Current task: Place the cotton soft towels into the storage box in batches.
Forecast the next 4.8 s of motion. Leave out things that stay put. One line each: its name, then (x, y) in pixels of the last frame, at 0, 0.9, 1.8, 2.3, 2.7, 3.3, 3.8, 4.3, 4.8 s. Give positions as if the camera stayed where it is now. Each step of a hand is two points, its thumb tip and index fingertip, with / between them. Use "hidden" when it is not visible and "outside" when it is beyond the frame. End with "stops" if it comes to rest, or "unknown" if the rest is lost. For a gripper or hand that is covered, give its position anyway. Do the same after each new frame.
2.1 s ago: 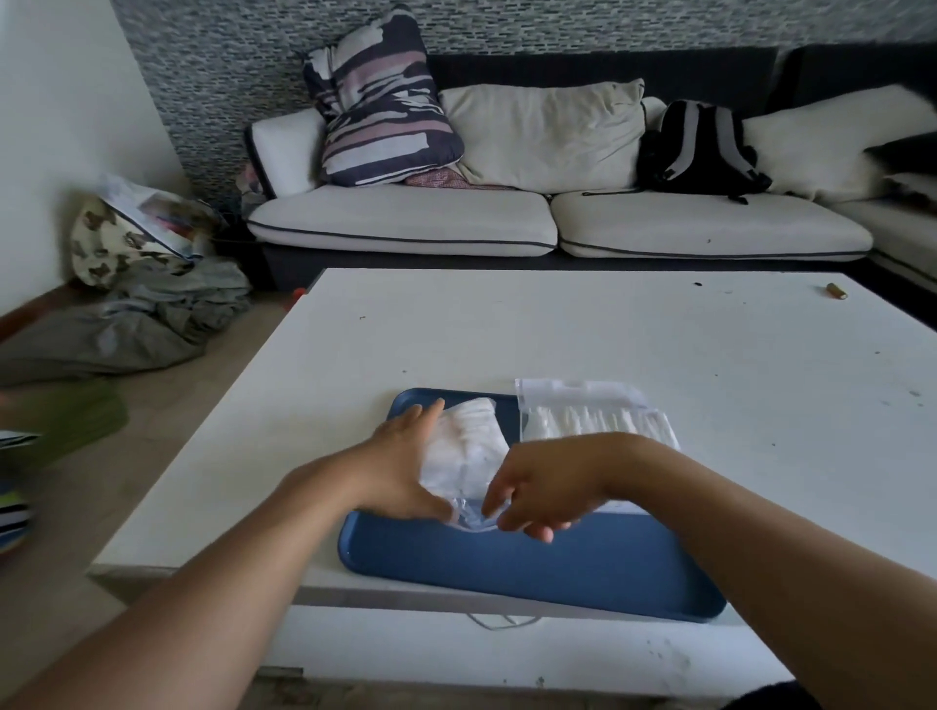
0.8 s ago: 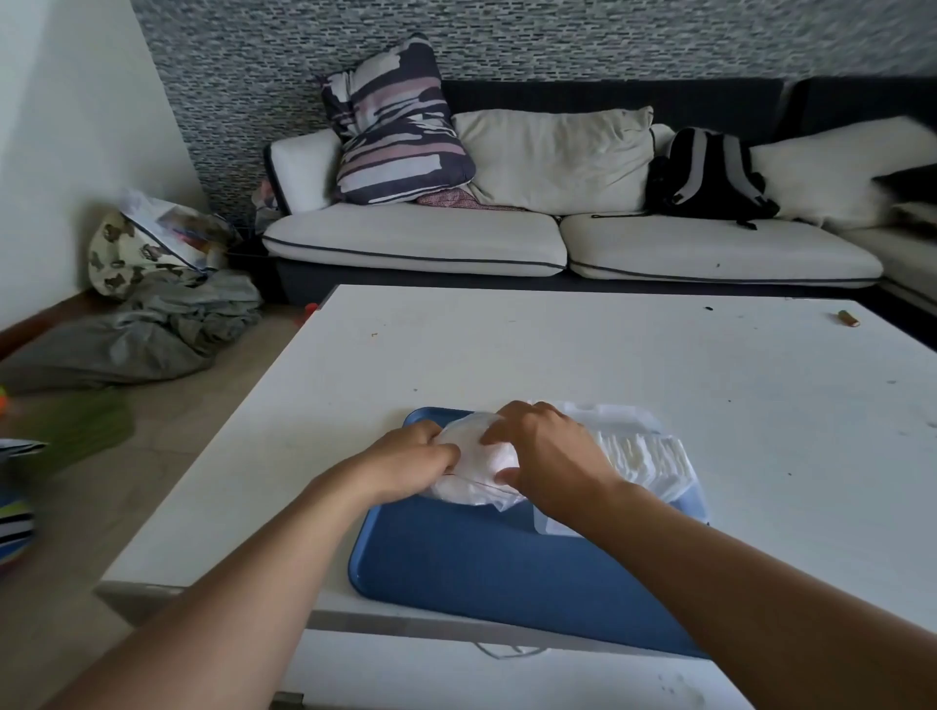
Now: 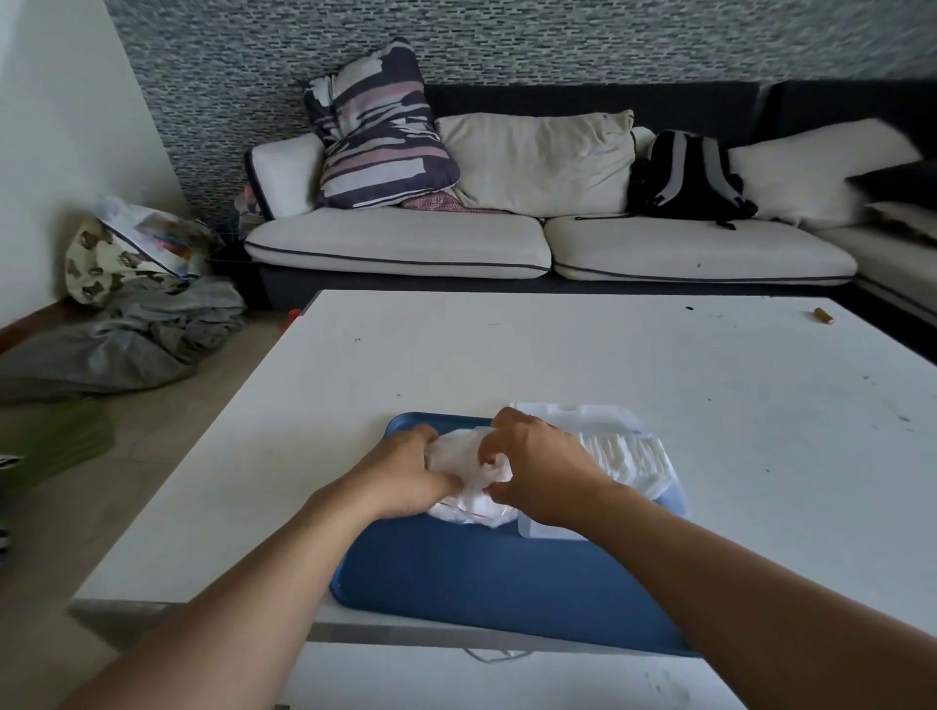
white lidded storage box: (605, 471) (605, 471) (605, 471) (605, 471) (611, 481) (636, 488) (623, 483) (612, 487) (618, 489)
stack of white cotton towels: (477, 463) (495, 427) (531, 392) (568, 397) (563, 422) (557, 471) (543, 480) (555, 498) (543, 474)
left hand: (457, 485)/(444, 459) (446, 353)/(486, 373) (515, 400)/(523, 398) (541, 419)/(511, 414) (538, 483)/(524, 461) (539, 497)/(526, 523) (548, 499)/(528, 530) stops
right hand: (491, 481)/(482, 462) (490, 399)/(469, 410) (530, 374)/(505, 386) (555, 365)/(560, 390) (561, 411)/(563, 424) (561, 465)/(579, 469) (565, 478)/(567, 466) (543, 468)/(551, 486) (560, 475)/(556, 502)

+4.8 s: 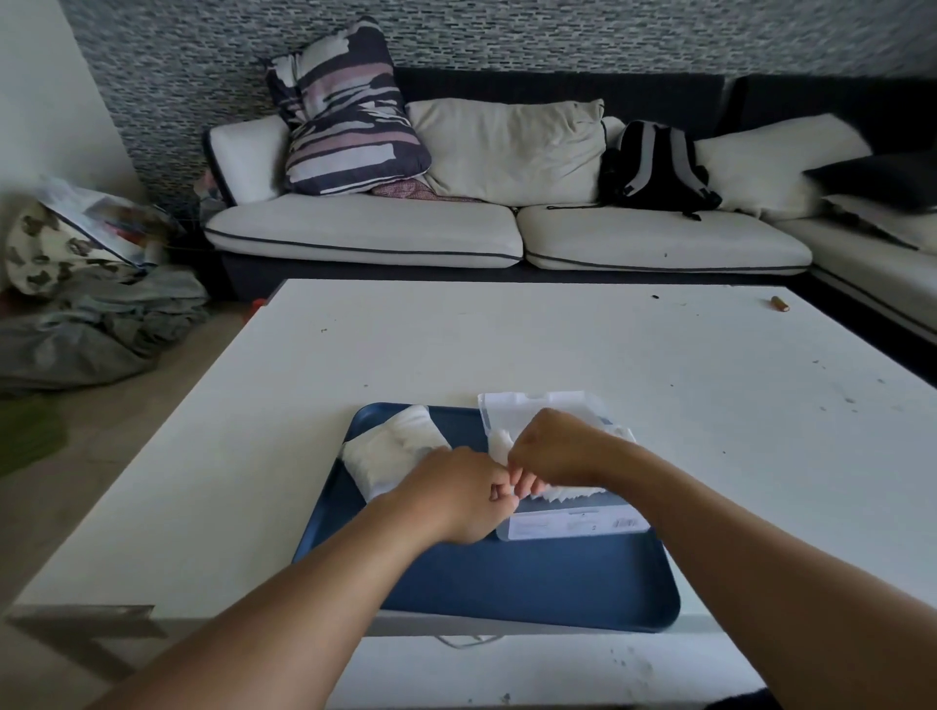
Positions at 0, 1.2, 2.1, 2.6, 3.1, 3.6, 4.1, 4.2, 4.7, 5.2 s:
clear plastic zip bag: (395, 460) (407, 444) (402, 438) (416, 430) (419, 476) (433, 527) stops
white lidded storage box: (567, 473) (523, 457) stops
stack of white cotton towels: hidden (425, 442) (423, 449) (435, 437) (449, 402) (450, 400) (438, 388) (448, 384) (460, 410) (475, 409)
left hand: (516, 487)/(489, 512) (405, 465)/(402, 446) (402, 474)/(400, 429) (409, 451)/(398, 435) (381, 458)/(408, 450) (428, 332)/(457, 377) (446, 354)/(437, 369) (441, 336)/(447, 364) (438, 334)/(477, 365) (391, 351)/(446, 378)
right hand: (523, 461)/(520, 488) (415, 473)/(419, 431) (419, 482)/(428, 454) (441, 469)/(446, 448) (458, 392)/(427, 404) (462, 388)/(431, 385) (446, 361)/(426, 387) (454, 364)/(444, 365) (455, 338)/(448, 350) (439, 379)/(445, 389)

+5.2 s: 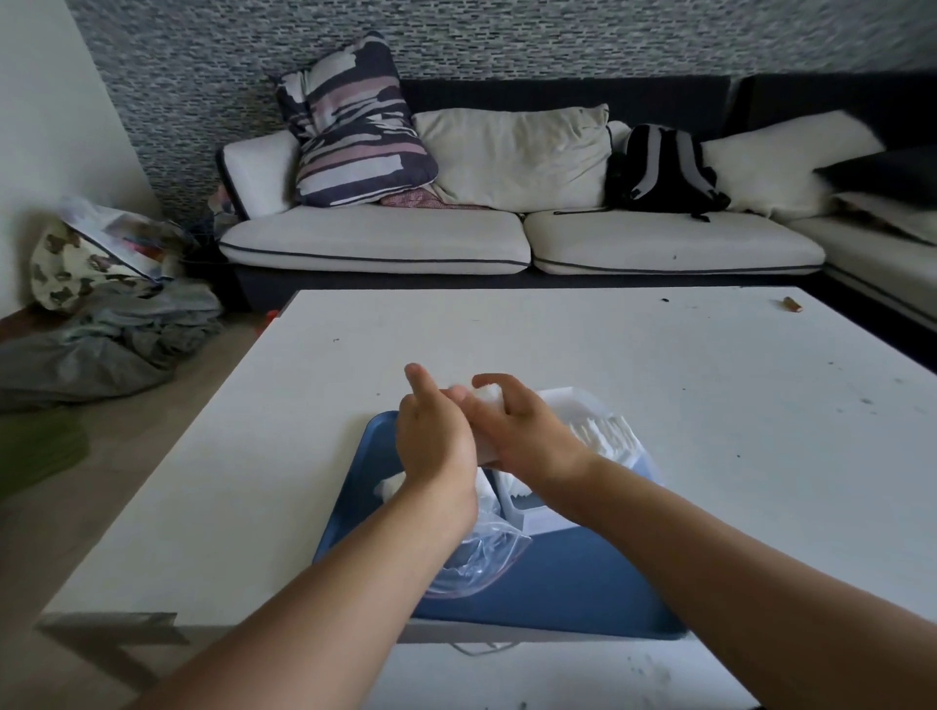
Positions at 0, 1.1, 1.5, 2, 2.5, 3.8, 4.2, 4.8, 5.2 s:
clear plastic zip bag: (480, 545) (480, 545) (480, 545) (480, 545) (421, 501) (411, 473) (429, 479) (468, 505) (468, 505)
white lidded storage box: (578, 457) (564, 464) stops
stack of white cotton towels: (488, 417) (600, 444) (609, 445) hidden hidden hidden hidden hidden hidden
stack of white cotton towels: hidden hidden hidden hidden hidden (449, 476) (505, 428) (491, 413) (470, 389)
left hand: (404, 362)/(458, 387) (541, 523)/(519, 522) (542, 524)/(521, 516) (514, 429)/(499, 423) (418, 457)/(387, 487) (376, 449)/(387, 452) (380, 397)/(376, 441) (460, 358)/(494, 378) (451, 356)/(496, 370)
right hand: (452, 388)/(457, 398) (600, 470)/(633, 434) (594, 475)/(628, 446) (558, 435)/(591, 406) (478, 512)/(436, 471) (449, 506)/(467, 484) (507, 443)/(488, 423) (472, 375)/(466, 403) (428, 392)/(455, 344)

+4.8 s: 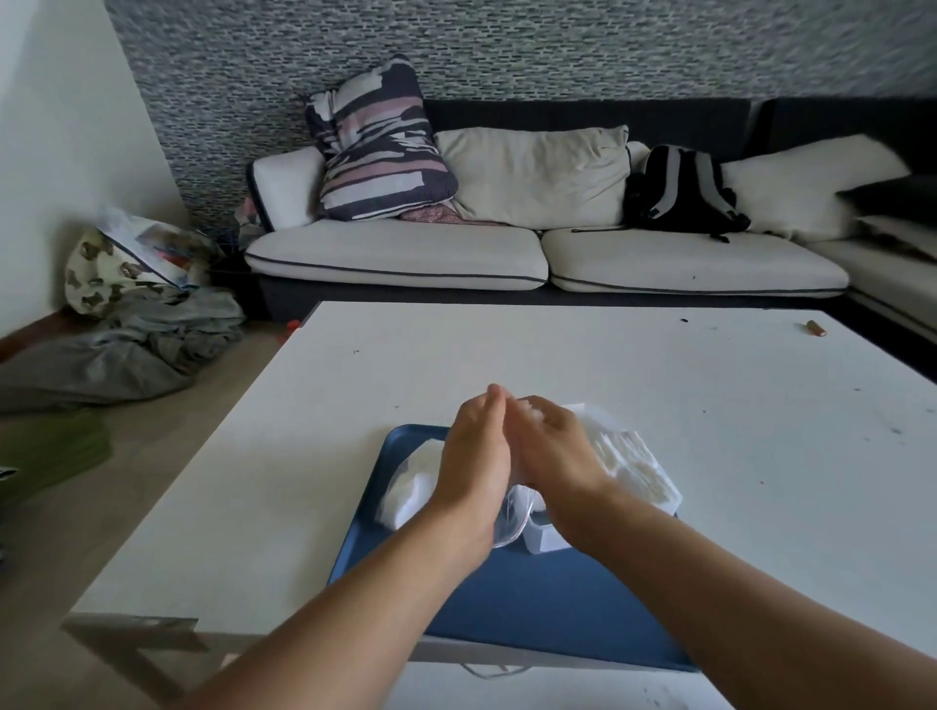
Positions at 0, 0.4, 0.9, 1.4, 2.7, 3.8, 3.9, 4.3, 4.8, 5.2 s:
clear plastic zip bag: (425, 490) (425, 490) (425, 490) (425, 490) (425, 490) (425, 490) (425, 490) (448, 505) (438, 495) (441, 484)
white lidded storage box: (608, 476) (608, 476) (608, 476) (608, 476) (590, 484) (577, 485) (596, 485) stops
stack of white cotton towels: (514, 432) (495, 407) (484, 416) (485, 411) (607, 481) (590, 485) hidden hidden hidden hidden
left hand: (485, 376)/(517, 397) (477, 374)/(521, 389) (482, 364)/(523, 387) (459, 376)/(517, 390) (582, 566)/(563, 532) (581, 572)/(562, 552) (578, 523)/(561, 518) (424, 482)/(405, 503) (418, 481)/(429, 487) (414, 466)/(429, 470)
right hand: (496, 393)/(489, 420) (456, 409)/(481, 362) (476, 442)/(480, 356) (478, 440)/(483, 346) (612, 486)/(637, 480) (609, 508)/(613, 525) (586, 498)/(581, 518) (496, 516)/(470, 527) (483, 520)/(481, 530) (466, 498)/(475, 510)

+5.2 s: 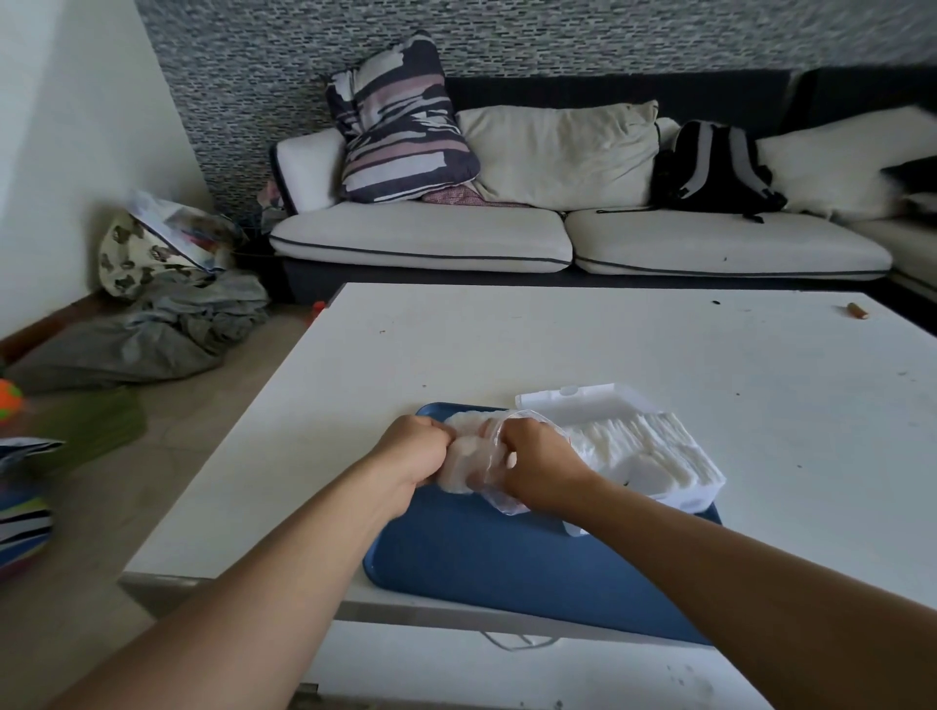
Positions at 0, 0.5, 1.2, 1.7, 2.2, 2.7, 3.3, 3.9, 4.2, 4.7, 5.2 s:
stack of white cotton towels: (477, 455) (500, 446) (541, 398) (539, 407) (537, 414) (572, 403) (541, 380) (661, 428) (632, 463) (626, 467) (605, 466)
left hand: (445, 442)/(459, 446) (422, 441)/(441, 433) (507, 344)/(563, 378) (505, 362)/(553, 380) (513, 355)/(552, 374) (615, 372)/(608, 385) (545, 352)/(550, 369) (603, 506)/(600, 476) (599, 528)/(587, 507) (589, 535)/(579, 523) (585, 539)/(578, 507)
right hand: (498, 472)/(509, 484) (506, 467)/(529, 455) (532, 418)/(508, 388) (543, 332)/(524, 387) (537, 336)/(511, 395) (603, 329)/(550, 384) (559, 363)/(552, 402) (658, 430)/(676, 435) (629, 459)/(658, 457) (642, 489)/(656, 458) (587, 452)/(629, 501)

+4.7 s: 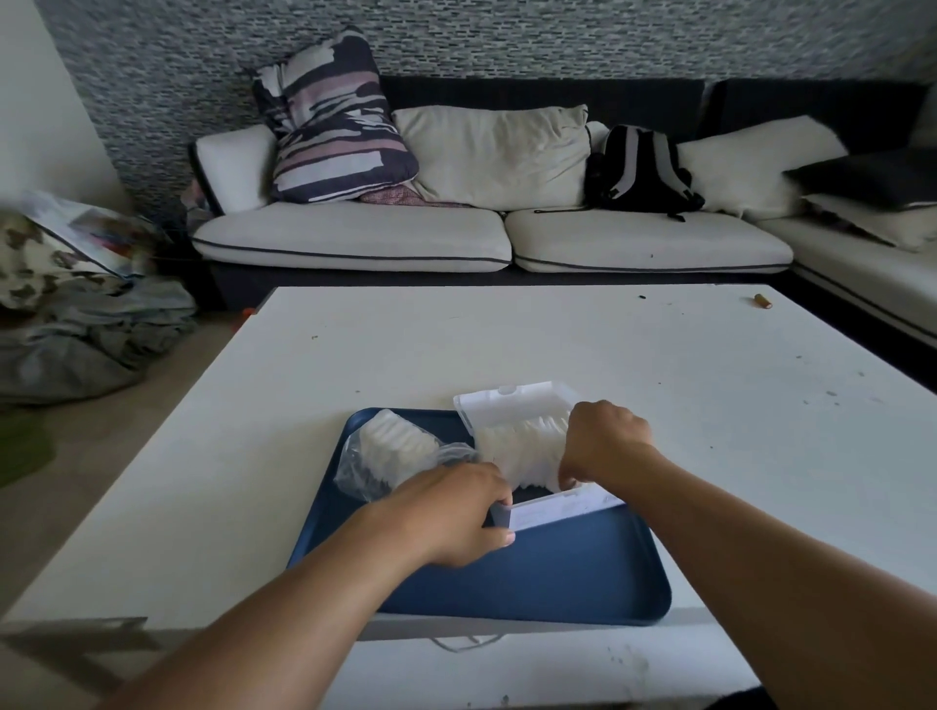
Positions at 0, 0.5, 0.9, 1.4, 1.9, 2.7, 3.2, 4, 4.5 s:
clear plastic zip bag: (394, 457) (394, 457) (398, 472) (400, 468) (415, 473) (428, 484) stops
stack of white cotton towels: (553, 460) (531, 460) hidden hidden hidden hidden hidden hidden hidden
stack of white cotton towels: (397, 447) (397, 447) (397, 447) (392, 457) (405, 465) (459, 378) (434, 378) (409, 388) (419, 393)
left hand: (515, 530)/(506, 519) (511, 534)/(506, 503) (384, 396)/(366, 386) (390, 434)/(392, 451) (412, 483)/(430, 452) (421, 334)/(452, 356) (438, 369)/(484, 368) (464, 358)/(495, 359) (489, 380)/(501, 368)
right hand: (568, 480)/(580, 449) (512, 448)/(555, 493) (477, 502)/(442, 509) (454, 459)/(433, 447) (449, 474)/(432, 454) (505, 385)/(476, 372) (478, 361)/(474, 326) (446, 419)/(458, 326) (446, 461)/(442, 367)

